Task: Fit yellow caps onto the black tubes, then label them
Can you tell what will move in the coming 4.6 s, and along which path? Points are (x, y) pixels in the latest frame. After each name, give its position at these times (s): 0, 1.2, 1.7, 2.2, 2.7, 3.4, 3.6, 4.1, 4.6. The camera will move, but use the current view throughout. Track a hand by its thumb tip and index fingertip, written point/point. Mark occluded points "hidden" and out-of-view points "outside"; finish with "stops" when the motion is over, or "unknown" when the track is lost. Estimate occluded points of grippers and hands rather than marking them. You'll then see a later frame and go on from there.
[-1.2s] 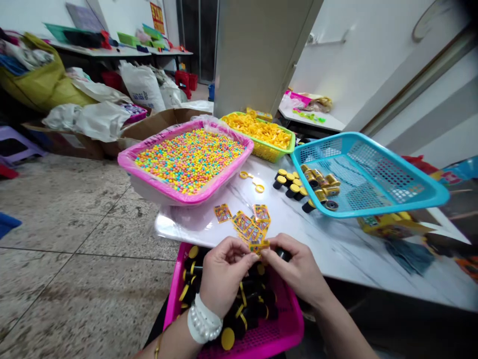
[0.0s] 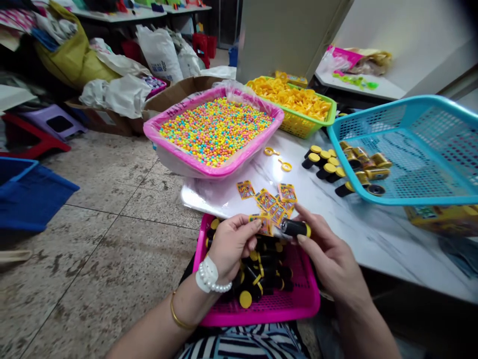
black tube with yellow cap: (296, 228) (278, 248) (274, 250) (278, 265) (279, 266) (279, 265) (291, 254) (298, 244) (339, 214)
yellow printed label: (261, 224) (266, 241) (269, 245) (272, 258) (275, 257) (279, 255) (289, 246) (294, 238) (338, 210)
left hand: (265, 222)/(258, 230) (280, 245)/(279, 236) (279, 244)/(279, 244) (277, 250)/(274, 261) (279, 255)/(278, 263) (283, 248)/(281, 268) (291, 242)/(293, 261) (301, 235)/(297, 249) (296, 225)/(303, 238)
right hand: (300, 235)/(297, 208) (285, 260)/(288, 241) (284, 262)/(283, 246) (282, 273)/(278, 253) (287, 269)/(287, 262) (286, 275)/(284, 267) (296, 264)/(293, 258) (304, 252)/(303, 237) (353, 223)/(355, 210)

